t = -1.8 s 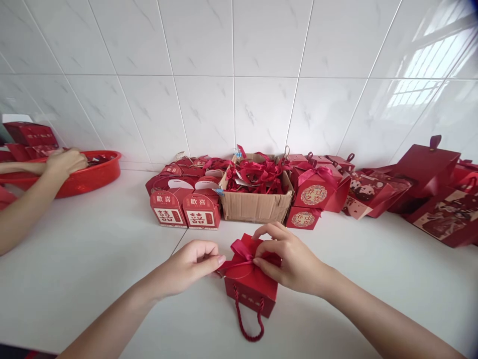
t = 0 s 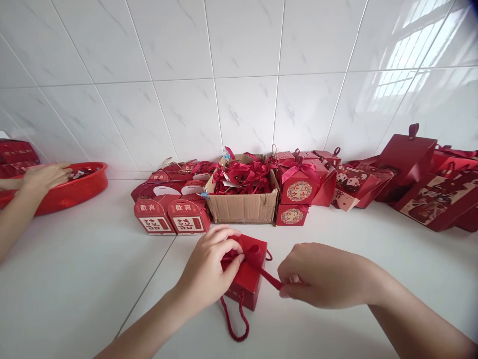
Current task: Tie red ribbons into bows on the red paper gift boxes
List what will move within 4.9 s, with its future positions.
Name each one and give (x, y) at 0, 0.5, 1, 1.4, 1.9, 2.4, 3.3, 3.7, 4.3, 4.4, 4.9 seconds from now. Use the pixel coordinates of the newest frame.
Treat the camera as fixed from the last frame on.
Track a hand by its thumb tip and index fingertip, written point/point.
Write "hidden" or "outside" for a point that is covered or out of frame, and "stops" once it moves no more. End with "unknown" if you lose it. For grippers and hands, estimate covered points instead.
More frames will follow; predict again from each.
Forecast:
red gift box with satin bow and rope handles: (243, 270) (238, 268) (237, 270) (237, 268) (237, 267) (236, 268) (242, 275) (242, 277) (242, 282) (241, 282) (238, 277)
left hand: (240, 252)/(242, 259) (220, 235)/(231, 234) (231, 259)/(230, 256) (239, 248)/(225, 249) (241, 257)/(225, 249) (241, 243)/(231, 250) (245, 251)/(221, 255) (247, 256)/(226, 261) (248, 261)/(224, 258) (249, 261)/(226, 260) (217, 230)/(238, 233)
right hand: (284, 288)/(309, 297) (278, 226)/(285, 245) (258, 261)/(249, 250) (254, 250)/(270, 259) (256, 248)/(272, 257) (250, 247)/(270, 256) (252, 244)/(272, 254) (252, 244)/(271, 255) (254, 247)/(275, 253) (254, 247)/(274, 254) (253, 254)/(249, 228)

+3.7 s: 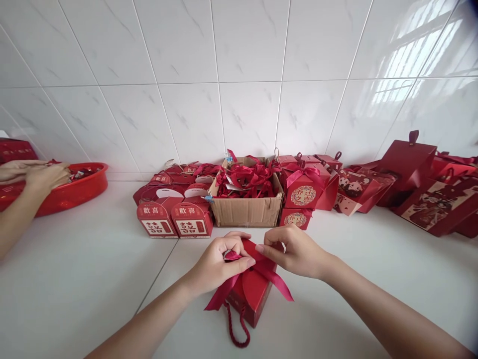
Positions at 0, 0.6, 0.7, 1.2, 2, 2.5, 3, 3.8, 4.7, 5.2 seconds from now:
red gift box with satin bow and rope handles: (249, 282) (250, 287) (249, 287) (246, 282) (246, 282) (270, 326) (233, 297) (225, 306) (254, 267) (255, 265)
left hand: (254, 260)/(233, 265) (255, 265)/(231, 263) (256, 265)/(234, 265) (224, 234)/(245, 237) (218, 221)/(236, 239) stops
right hand: (259, 248)/(278, 260) (261, 251)/(282, 258) (261, 251)/(281, 258) (262, 258)/(256, 232) (301, 268)/(271, 271) (305, 325)/(251, 268) (262, 269)/(246, 254) (270, 217)/(250, 225) (261, 275)/(238, 266) (261, 277)/(258, 283)

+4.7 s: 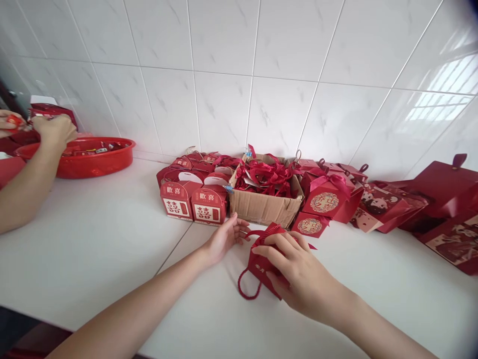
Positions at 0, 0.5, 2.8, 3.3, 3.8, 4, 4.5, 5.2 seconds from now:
red gift box with satin bow and rope handles: (270, 259) (271, 258) (405, 236) (306, 273) (308, 274) (304, 263) (308, 265) (322, 287)
left hand: (237, 212)/(248, 226) (236, 213)/(249, 227) (241, 230)/(248, 229) (242, 229)/(248, 231) (243, 228)/(250, 230) (243, 226)/(250, 231) (243, 221)/(250, 230) (243, 220)/(250, 229)
right hand: (276, 269)/(254, 256) (275, 271)/(271, 276) (386, 218)/(412, 239) (354, 228)/(356, 222) (342, 244)/(342, 240) (337, 224)/(345, 226) (338, 237)/(343, 238) (348, 239)/(344, 235)

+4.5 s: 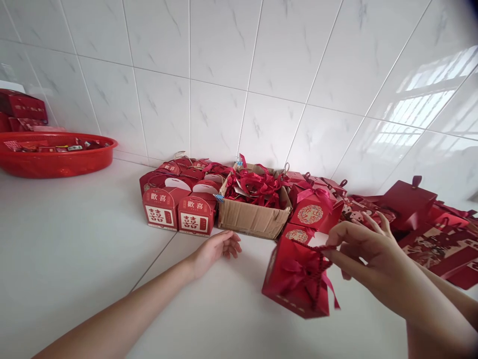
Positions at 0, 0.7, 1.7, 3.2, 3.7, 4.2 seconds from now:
red gift box with satin bow and rope handles: (297, 279) (311, 303) (302, 300) (317, 293) (330, 280) (310, 292)
right hand: (325, 250)/(329, 252) (334, 253)/(330, 249) (336, 253)/(319, 251) (337, 252)/(320, 252) (349, 245)/(341, 239) (340, 249)/(326, 243)

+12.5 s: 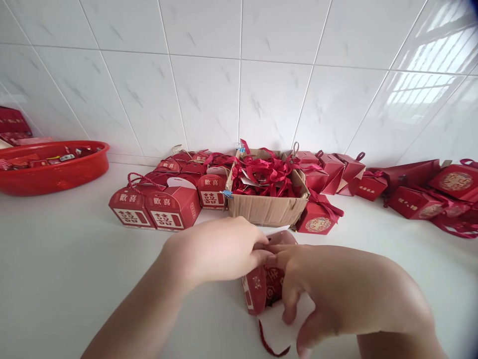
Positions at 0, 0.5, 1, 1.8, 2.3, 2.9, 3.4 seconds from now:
red patterned gift box with white-lined flaps: (270, 279) (266, 260) (279, 173) (278, 173) (279, 214) (290, 254) (278, 254)

